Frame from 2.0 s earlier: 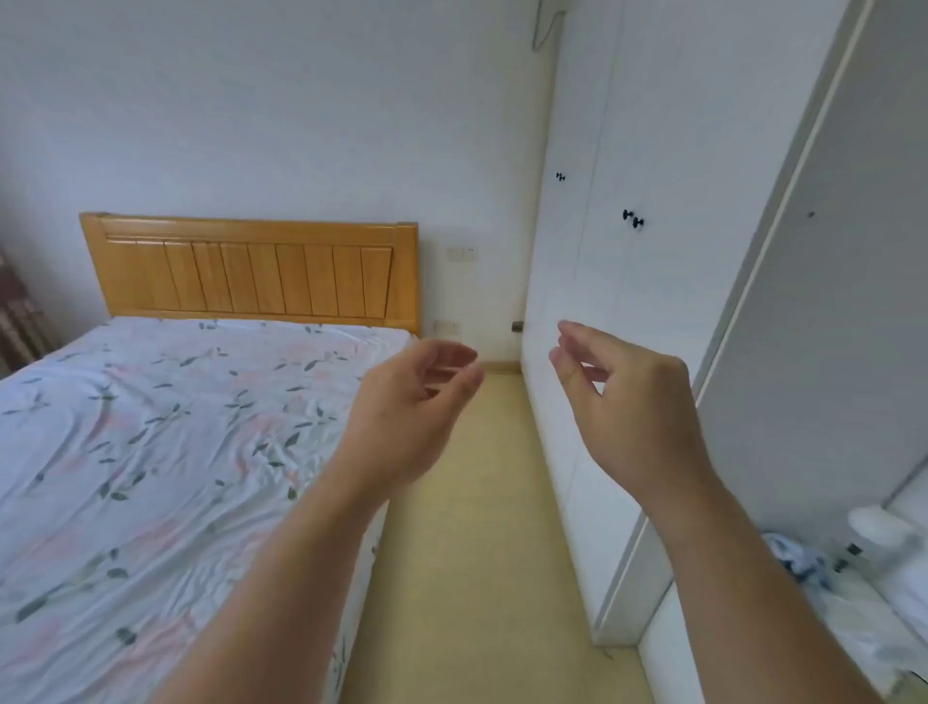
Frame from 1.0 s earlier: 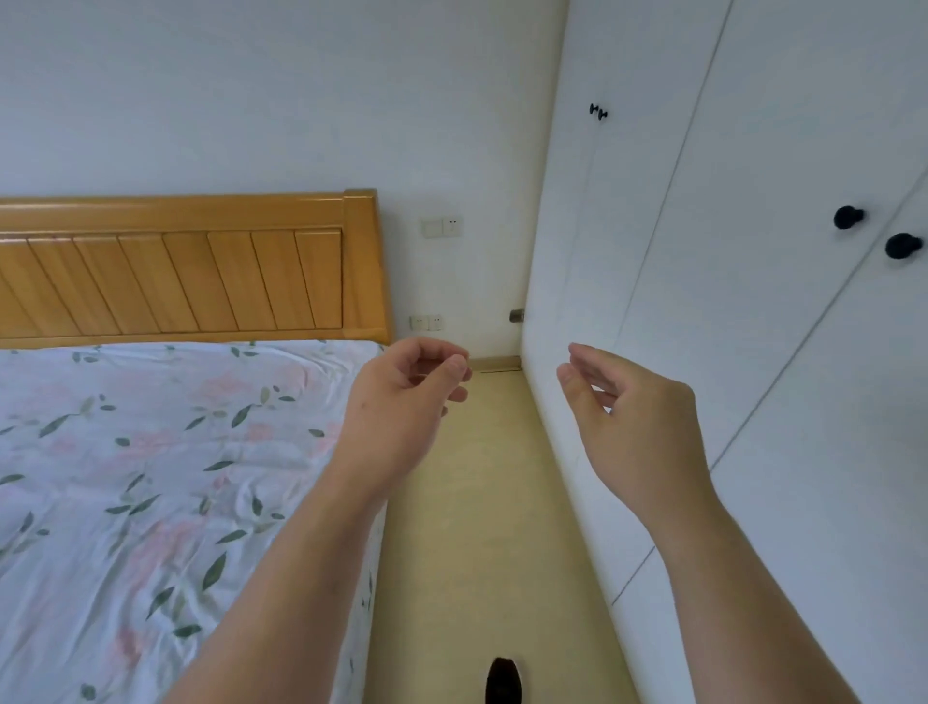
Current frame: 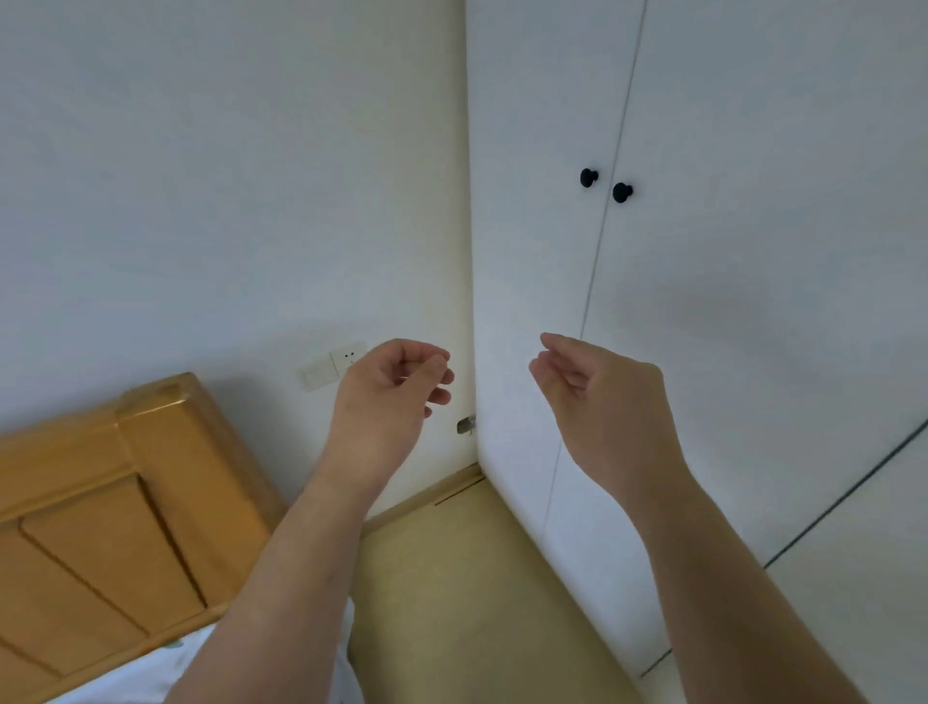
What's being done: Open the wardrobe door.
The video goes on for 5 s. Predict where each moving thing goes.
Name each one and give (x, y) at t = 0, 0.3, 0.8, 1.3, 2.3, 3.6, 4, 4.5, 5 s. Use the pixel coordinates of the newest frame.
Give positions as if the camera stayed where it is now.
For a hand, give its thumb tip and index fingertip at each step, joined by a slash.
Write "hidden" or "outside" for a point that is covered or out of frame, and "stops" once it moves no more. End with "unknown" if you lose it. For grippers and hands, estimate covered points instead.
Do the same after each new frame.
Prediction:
white wardrobe door with black knob: (534, 240) (534, 240) (534, 240) (531, 173) (429, 178) (374, 149) (357, 153) stops
white wardrobe door with black knob: (740, 298) (740, 298) (740, 298) (740, 298) (740, 298) (740, 298) (740, 298) (843, 213) (752, 238)
left hand: (430, 360)/(443, 360) (473, 280)/(483, 277) (541, 217)/(548, 212) (586, 175)/(587, 170) (395, 191)/(401, 195) (289, 198)/(281, 174) (412, 191)/(424, 179) (587, 181)/(602, 176) (568, 184)/(575, 201)
right hand: (538, 365)/(540, 337) (544, 278)/(550, 264) (584, 229)/(597, 219) (587, 218)/(617, 205) (410, 187)/(410, 181) (315, 186)/(305, 165) (446, 154)/(444, 154) (627, 181)/(626, 195) (571, 187)/(574, 207)

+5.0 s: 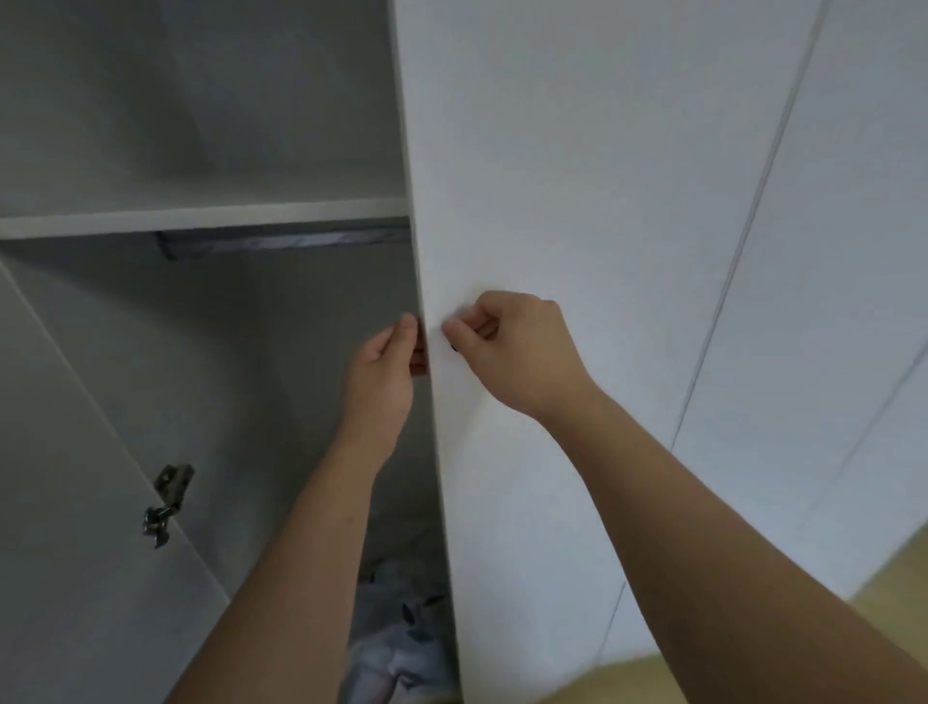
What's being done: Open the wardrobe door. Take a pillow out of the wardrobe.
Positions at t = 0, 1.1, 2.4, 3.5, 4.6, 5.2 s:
white wardrobe door with black knob: (580, 290) outside (512, 596) stops
floral pillow: (403, 639) (403, 639) (403, 639) (382, 609) (385, 571) (300, 684)
left hand: (407, 318)/(443, 332) outside (371, 687)/(380, 687) outside (370, 695)/(350, 686) outside/(303, 703)
right hand: (452, 318)/(462, 339) outside (419, 664)/(432, 673) (371, 690)/(376, 692) (388, 635)/(391, 622) (394, 623)/(397, 605)

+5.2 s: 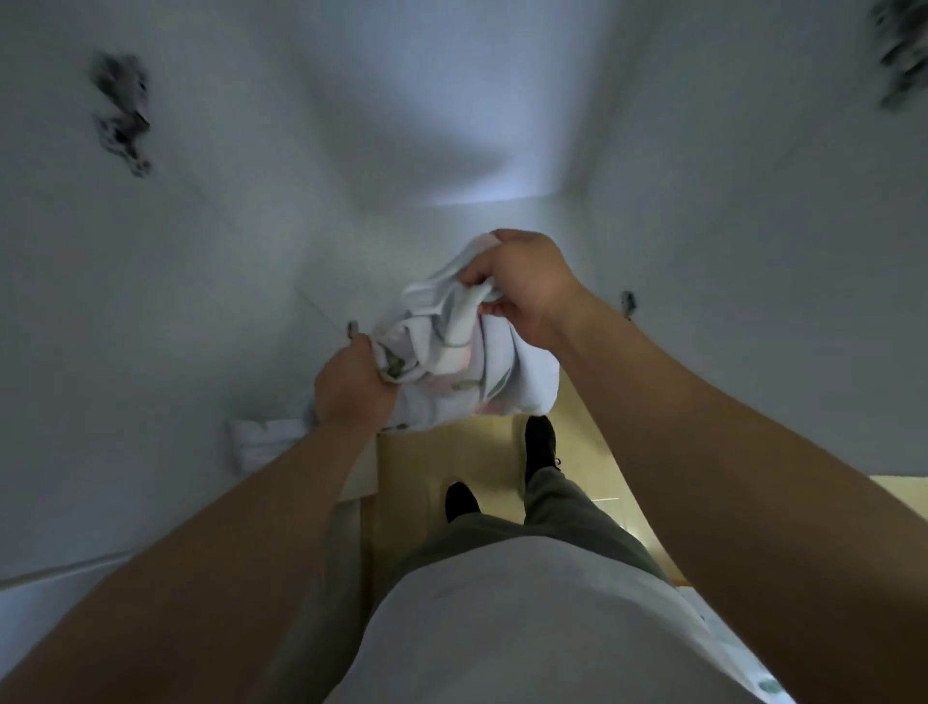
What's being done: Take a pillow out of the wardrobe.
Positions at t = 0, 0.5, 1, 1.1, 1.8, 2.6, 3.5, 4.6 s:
white wardrobe door with black knob: (102, 334) (102, 334) (102, 334) outside outside outside outside outside
white wardrobe door with black knob: (826, 319) (826, 319) (826, 319) (826, 319) (826, 319) (826, 319) (826, 319) outside
floral pillow: (457, 356) (490, 397) (439, 511) (425, 524) (451, 540) (573, 325) (580, 314) (706, 493)
left hand: (396, 370)/(366, 352) (477, 341)/(479, 324) (228, 541)/(117, 486) (125, 581)/outside (55, 519)/(53, 588) outside/(494, 26) (661, 190)/(613, 143) (847, 491)/(822, 438)
right hand: (469, 287)/(472, 268) (532, 367)/(514, 272) (402, 451)/(381, 430) (368, 472)/(367, 462) (391, 485)/(397, 482) (609, 213)/(604, 201) (660, 216)/(651, 184) outside

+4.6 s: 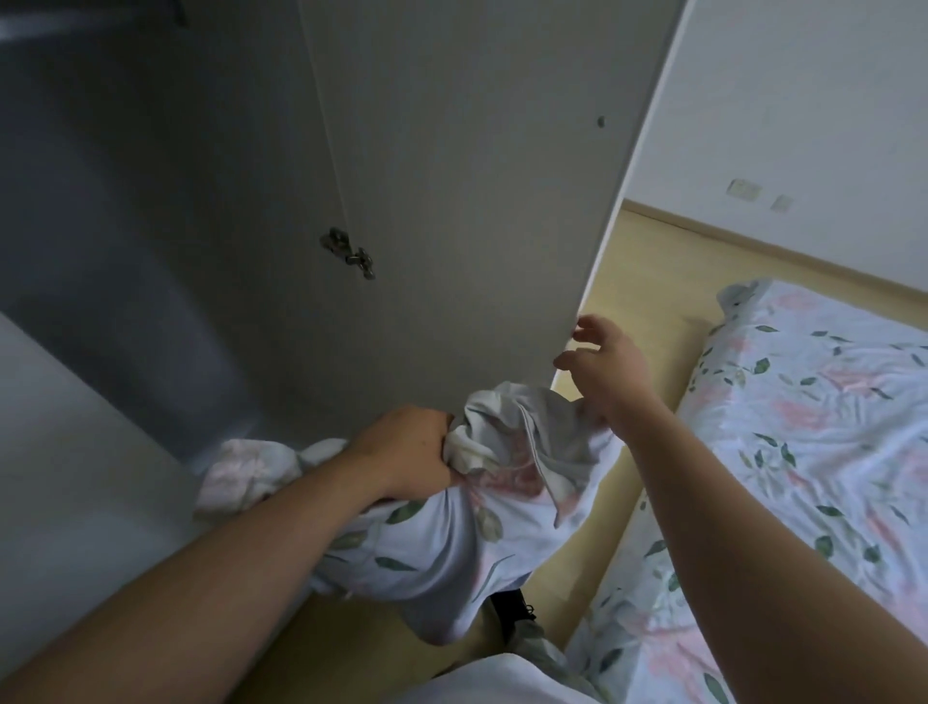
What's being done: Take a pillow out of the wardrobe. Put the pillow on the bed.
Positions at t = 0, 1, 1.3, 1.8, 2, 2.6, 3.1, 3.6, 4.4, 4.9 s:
white wardrobe door with black knob: (478, 189) (197, 235) (185, 211) (261, 182) (261, 182) hidden hidden hidden hidden hidden
floral pillow: (450, 530) (280, 596) (308, 498) (476, 380) (553, 370) (688, 322) (792, 398) outside outside outside
left hand: (477, 465)/(456, 448) (344, 502)/(315, 497) (351, 445)/(327, 446) (491, 372)/(478, 363) (569, 374)/(558, 357) (663, 337)/(692, 344) (778, 400)/(742, 432) outside outside outside
right hand: (561, 358)/(569, 323) (224, 381)/(163, 346) (247, 340)/(176, 322) (526, 305)/(533, 339) (627, 339)/(626, 369) (733, 369)/(726, 367) outside outside outside outside

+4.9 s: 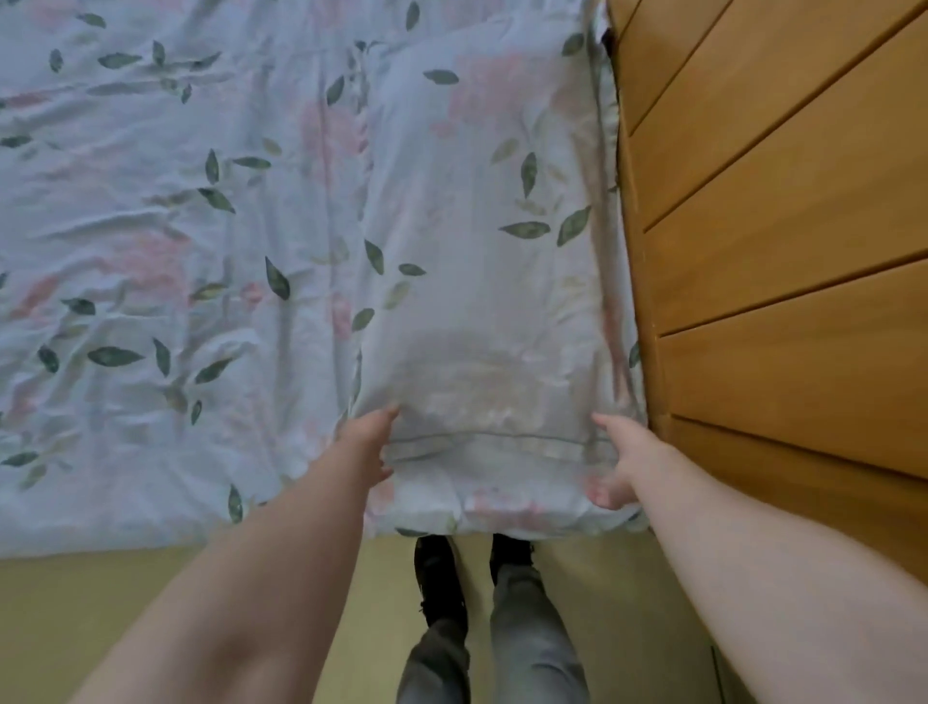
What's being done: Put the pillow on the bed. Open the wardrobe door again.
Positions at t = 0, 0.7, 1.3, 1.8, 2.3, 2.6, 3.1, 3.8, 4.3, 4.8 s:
floral pillow: (486, 247) (478, 278) (483, 374) (477, 484) stops
left hand: (405, 406)/(384, 427) (344, 478)/(348, 454) (338, 553)/(339, 543) (375, 541)/(384, 520) unknown
right hand: (580, 407)/(586, 455) (658, 440)/(643, 436) (681, 532)/(675, 572) (633, 520)/(621, 503) unknown

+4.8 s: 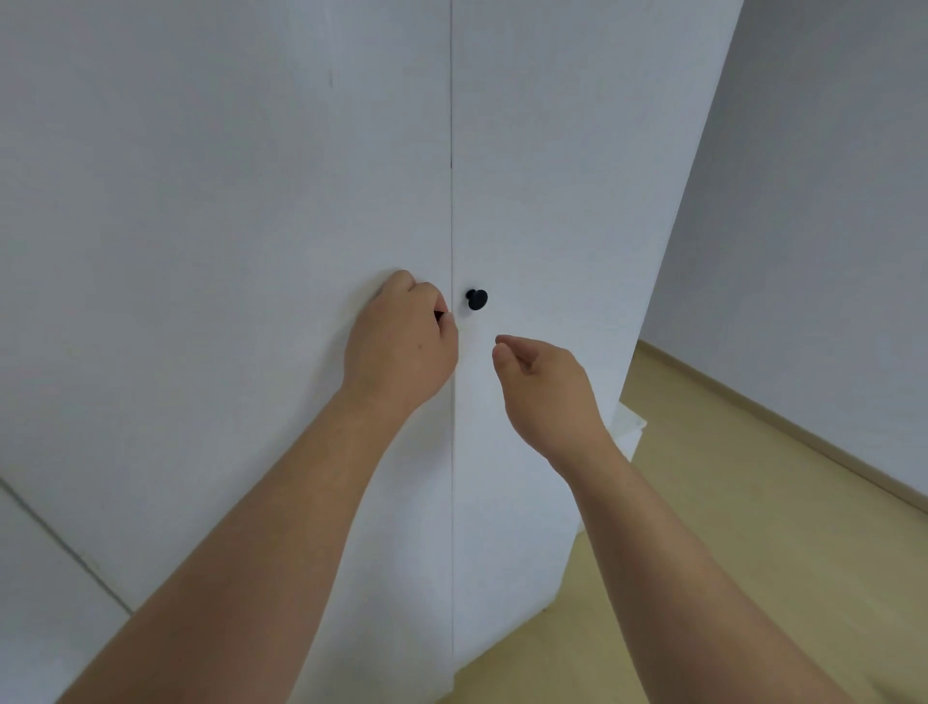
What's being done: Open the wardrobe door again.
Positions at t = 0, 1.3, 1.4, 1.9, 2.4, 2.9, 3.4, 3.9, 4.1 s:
white wardrobe door with black knob: (232, 305) outside outside outside stops
white wardrobe door with black knob: (551, 298) (551, 298) (551, 298) (627, 296) (623, 279) (686, 307) (750, 369) (765, 396) (765, 396)
right hand: (507, 345)/(494, 349) outside outside/(290, 689) (479, 376)/(470, 341) (493, 331)/(481, 301) (641, 369)/(656, 359) (772, 440)/(727, 470) (719, 447)/(682, 458) (629, 449)/(606, 462)

